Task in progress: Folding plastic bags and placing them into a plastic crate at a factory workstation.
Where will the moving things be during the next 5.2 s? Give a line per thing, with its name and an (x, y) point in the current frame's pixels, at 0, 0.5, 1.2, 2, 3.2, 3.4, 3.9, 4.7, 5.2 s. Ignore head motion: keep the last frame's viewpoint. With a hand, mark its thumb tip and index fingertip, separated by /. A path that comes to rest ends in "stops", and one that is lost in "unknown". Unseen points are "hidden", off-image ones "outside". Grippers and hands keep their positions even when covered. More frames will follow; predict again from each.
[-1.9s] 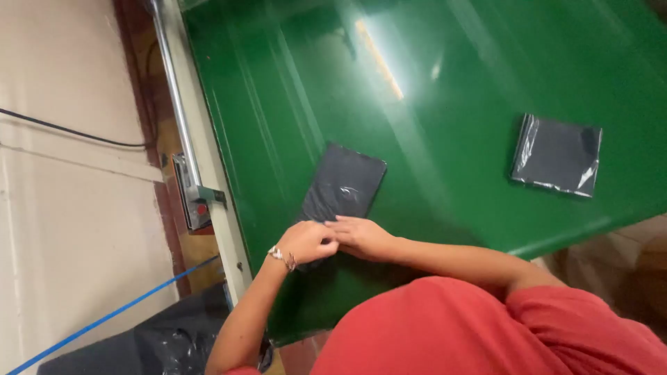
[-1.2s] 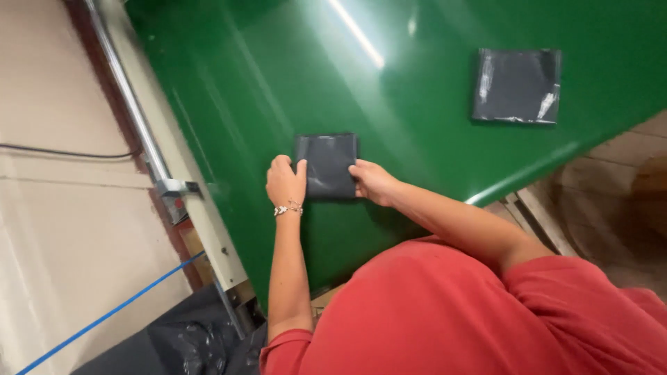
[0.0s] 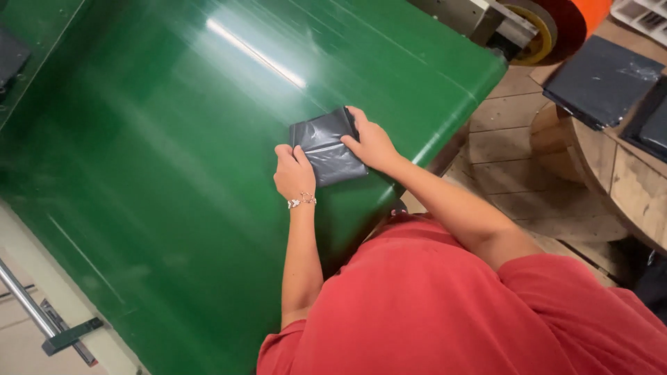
dark gray plastic bag: (327, 146) (331, 148) (551, 166) outside outside hidden hidden hidden hidden
left hand: (297, 148)/(293, 153) (312, 136)/(298, 138) (511, 138)/(507, 115) (644, 114)/(631, 111) (519, 206)/(513, 197) (486, 208)/(485, 199) (300, 273)/(299, 262) (267, 291)/(267, 284) (323, 254)/(319, 250)
right hand: (343, 140)/(348, 111) (346, 146)/(354, 110) (577, 164)/(593, 149) outside outside (600, 128)/(610, 108) (369, 202)/(366, 186) (325, 189)/(324, 184) (371, 130)/(370, 117)

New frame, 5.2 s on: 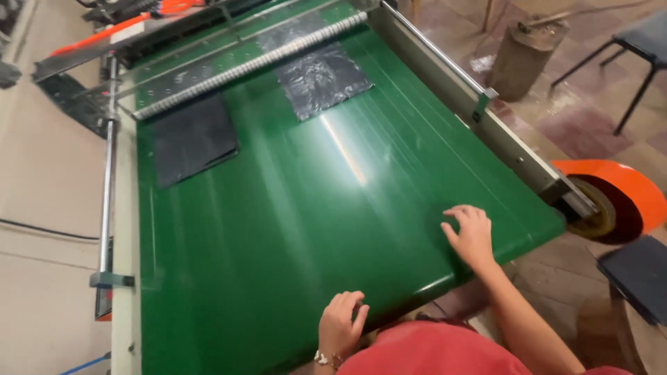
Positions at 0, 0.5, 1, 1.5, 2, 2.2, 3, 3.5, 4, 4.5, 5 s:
dark gray plastic bag: (313, 65) (313, 65) (392, 196) (401, 218) (388, 222) (380, 218) (380, 215) (383, 236) (389, 236) (384, 233) (403, 247)
left hand: (365, 305)/(363, 300) (418, 305)/(413, 283) (418, 313)/(413, 283) (395, 318)/(394, 315) (327, 203)/(323, 198) (323, 192)/(317, 190) (358, 204)/(368, 205) (317, 235)/(335, 232) (388, 239)/(376, 213) (375, 278)/(354, 246) (390, 245)/(392, 262)
right hand: (443, 225)/(446, 215) (461, 207)/(480, 193) (481, 249)/(504, 244) (506, 254)/(496, 257) (418, 181)/(426, 172) (398, 169)/(404, 158) (392, 169)/(394, 160) (435, 234)/(432, 232) (386, 236)/(384, 217) (413, 214)/(423, 187) (402, 284)/(393, 272)

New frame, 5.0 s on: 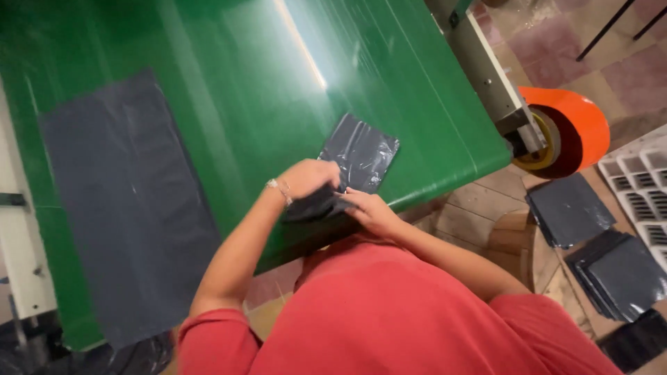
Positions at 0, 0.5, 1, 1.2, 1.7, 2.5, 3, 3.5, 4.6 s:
dark gray plastic bag: (349, 172) (361, 154) (354, 156) stops
dark gray plastic bag: (127, 208) (127, 208) (127, 208) (135, 208) (117, 178) (166, 152) (134, 168) (138, 172) (160, 215)
left hand: (335, 170)/(336, 188) (336, 143)/(322, 153) (259, 287)/(226, 254) (173, 320)/(149, 293) (50, 248)/(43, 245) (64, 125)/(46, 118) (17, 166)/(68, 161) (114, 170)/(84, 150) (116, 204)/(135, 227)
right hand: (345, 210)/(337, 197) (390, 170)/(386, 171) (288, 269)/(253, 259) (247, 292)/(200, 292) (180, 202)/(179, 191) (167, 98)/(168, 74) (164, 161)/(142, 157) (99, 175)/(87, 151) (168, 249)/(146, 239)

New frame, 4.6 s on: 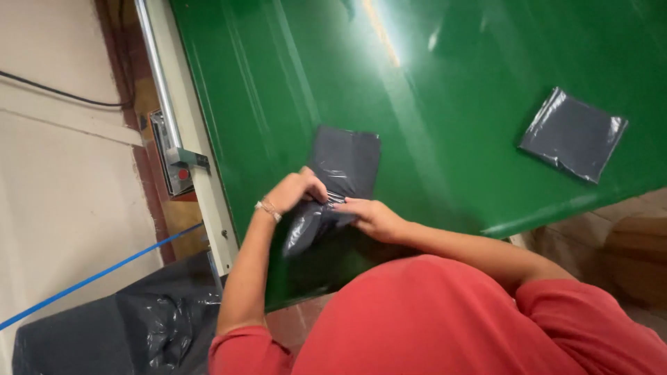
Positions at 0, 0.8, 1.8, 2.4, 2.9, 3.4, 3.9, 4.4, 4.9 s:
dark gray plastic bag: (336, 187) (376, 162) (572, 134) (638, 152) outside outside outside outside outside
left hand: (312, 173)/(325, 197) (358, 165)/(356, 164) (549, 119)/(534, 119) (619, 140)/(627, 129) outside outside outside outside outside
right hand: (352, 222)/(335, 210) (392, 179)/(390, 168) (609, 147)/(624, 125) (635, 150)/outside outside outside outside outside outside

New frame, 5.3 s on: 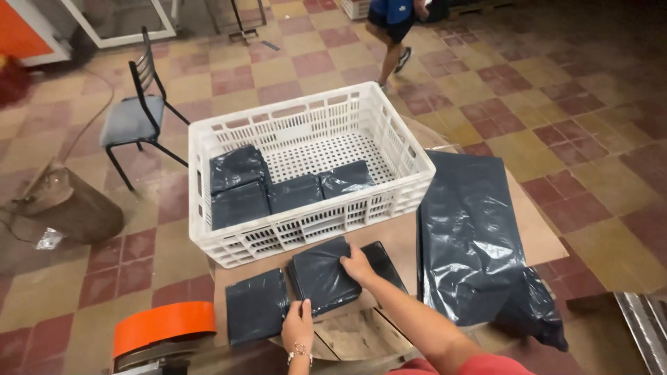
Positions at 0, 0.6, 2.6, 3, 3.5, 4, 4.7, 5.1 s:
dark gray plastic bag: (325, 275) (323, 270) (330, 262) stops
left hand: (307, 300)/(309, 310) (338, 287)/(308, 269) outside outside outside outside outside outside
right hand: (343, 257)/(343, 245) (304, 269)/(297, 254) outside outside outside outside outside outside

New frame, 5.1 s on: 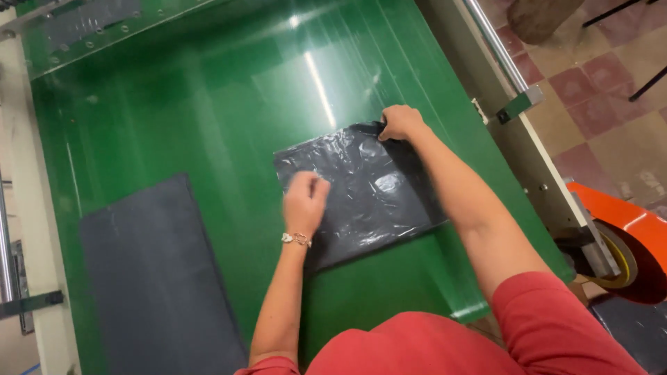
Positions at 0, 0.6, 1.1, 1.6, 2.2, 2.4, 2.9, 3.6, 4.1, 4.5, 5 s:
dark gray plastic bag: (360, 196) (357, 225) (360, 228) (358, 229) (383, 234) (390, 226) (385, 236) stops
dark gray plastic bag: (162, 286) (162, 286) (162, 286) (162, 286) (162, 286) (162, 286) (162, 286) (145, 313) (183, 234) (192, 236) (158, 268)
left hand: (324, 180)/(319, 183) (272, 210)/(306, 206) (362, 229)/(349, 204) (342, 271)/(325, 242) (350, 220)/(359, 232) (367, 218)/(357, 221) outside/(275, 346) outside (86, 225)/(84, 223) (92, 220)/(74, 219) (35, 275)/(97, 259)
right hand: (378, 139)/(386, 124) (423, 220)/(415, 218) (342, 232)/(339, 202) (395, 212)/(405, 179) (399, 260)/(396, 267) (414, 229)/(403, 230) (329, 348)/(312, 334) outside (172, 189)/(179, 183) (187, 188)/(190, 166) (178, 264)/(162, 266)

